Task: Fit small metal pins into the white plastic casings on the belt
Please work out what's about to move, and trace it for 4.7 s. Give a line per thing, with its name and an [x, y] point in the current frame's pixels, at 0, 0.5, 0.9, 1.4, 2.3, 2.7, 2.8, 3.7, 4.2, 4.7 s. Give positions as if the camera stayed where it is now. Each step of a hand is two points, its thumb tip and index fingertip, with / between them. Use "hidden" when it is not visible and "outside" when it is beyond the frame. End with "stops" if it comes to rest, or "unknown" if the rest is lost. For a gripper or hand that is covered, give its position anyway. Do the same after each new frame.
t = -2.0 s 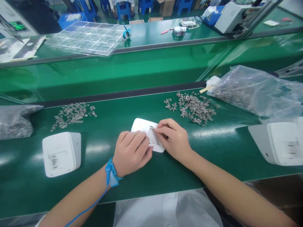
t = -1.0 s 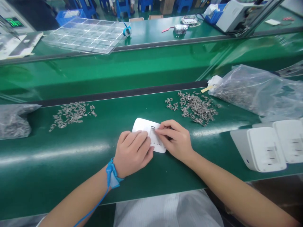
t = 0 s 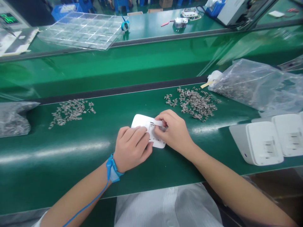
white plastic casing: [148, 131] [145, 132] [155, 138] [147, 136] [139, 140] [141, 139] [141, 138] [142, 137] [141, 139] [141, 140]
left hand: [150, 141]/[150, 137] [147, 137]/[148, 128] [146, 141]/[154, 140] [131, 120]/[130, 124] [132, 132]/[129, 131] [135, 131]/[131, 130] [135, 132]/[131, 130] [134, 131]/[131, 131] [134, 130]/[131, 130] [132, 129]/[132, 131]
right hand: [160, 125]/[157, 122] [191, 117]/[190, 121] [224, 97]/[220, 99] [200, 104]/[195, 105] [142, 127]/[139, 131] [142, 131]/[137, 130] [141, 131]/[140, 130] [145, 135]/[146, 140] [143, 128]/[140, 132] [140, 131]/[141, 134]

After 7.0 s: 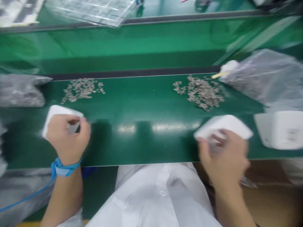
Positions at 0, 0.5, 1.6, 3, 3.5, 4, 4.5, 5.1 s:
white plastic casing: [223, 131] [166, 131] [157, 126] [162, 123] stops
left hand: [84, 122]/[82, 121] [157, 123]/[155, 116] [150, 115]/[147, 119] [115, 96]/[116, 98] [91, 94]/[95, 96] [95, 94]/[98, 89] [92, 93]/[95, 95] [167, 120]/[165, 121]
right hand: [197, 141]/[218, 127] [216, 97]/[210, 97] [155, 116]/[156, 120] [171, 103]/[170, 103] [172, 105]/[171, 106] [172, 105]/[170, 107] [180, 102]/[178, 104] [173, 117]/[166, 119]

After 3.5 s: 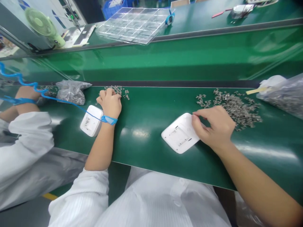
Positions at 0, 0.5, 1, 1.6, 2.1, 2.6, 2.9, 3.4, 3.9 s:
left hand: [119, 98]/[122, 99] [122, 98]/[124, 94] [120, 97]/[122, 99] [189, 131]/[186, 132] [186, 123]/[185, 112] [176, 135]/[172, 129] [178, 133]/[172, 130] [178, 133]/[173, 130] [180, 132]/[177, 129]
right hand: [195, 116]/[194, 117] [195, 116]/[193, 118] [204, 115]/[202, 116] [196, 129]/[187, 130] [207, 142]/[200, 140] [190, 129]/[184, 132] [187, 126]/[180, 128] [187, 125]/[181, 127] [188, 128]/[182, 130]

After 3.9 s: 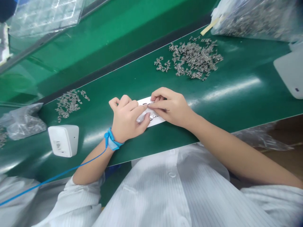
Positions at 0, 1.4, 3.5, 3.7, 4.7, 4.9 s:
white plastic casing: [150, 112] [150, 113] hidden [57, 149] stops
white plastic casing: [290, 74] [290, 74] outside [269, 88] [158, 118] [158, 118]
left hand: [149, 113]/[146, 110] [139, 106]/[141, 112] unknown
right hand: [153, 105]/[150, 110] [153, 103]/[150, 102] [263, 87]/outside [225, 96]/[239, 90] [190, 39]/[185, 38] [196, 31]/[189, 36]

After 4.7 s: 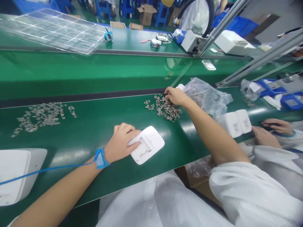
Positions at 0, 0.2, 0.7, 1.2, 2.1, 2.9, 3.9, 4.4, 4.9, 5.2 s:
white plastic casing: [146, 145] [146, 145] [145, 143] [140, 145] [140, 145] [140, 145] [141, 146] stops
small metal pin: hidden hidden [161, 99] [129, 125] [129, 126] [130, 126] [135, 135] [136, 137] [138, 139] [139, 141]
left hand: [140, 141]/[141, 135] [140, 141]/[141, 135] [139, 137]/[137, 131] [129, 126]/[132, 127] [129, 127]/[132, 131] [127, 128]/[131, 132] [132, 135]/[133, 136] [132, 138]/[131, 139] [134, 140]/[130, 141] [134, 141]/[131, 140]
right hand: [167, 96]/[164, 94] [170, 94]/[166, 94] [162, 102]/[161, 101] [130, 125]/[130, 125] [131, 129]/[133, 128] [131, 127]/[135, 127] [138, 133]/[138, 137] [138, 140]/[140, 141] [137, 137]/[141, 139] [144, 141]/[142, 143]

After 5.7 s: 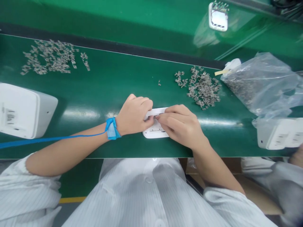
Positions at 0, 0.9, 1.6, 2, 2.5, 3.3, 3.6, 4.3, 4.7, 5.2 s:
white plastic casing: [160, 123] [168, 122] [168, 122] [168, 122] [173, 121] [166, 134] stops
small metal pin: hidden hidden [162, 111] [193, 108] [196, 124] [176, 129] hidden hidden hidden hidden
left hand: [151, 115]/[147, 114] [72, 61]/[76, 67] [162, 109]/[155, 108] [198, 112]/[191, 115] [180, 112]/[185, 103] [166, 127]/[165, 121] [171, 129]/[174, 125] stops
right hand: [162, 120]/[159, 125] [178, 106]/[180, 108] [176, 114]/[174, 114] [193, 117]/[199, 111] [196, 128]/[199, 125] [179, 132]/[175, 132] [177, 134]/[174, 133] [179, 134]/[179, 132] [181, 134]/[180, 136] [179, 134]/[179, 137]

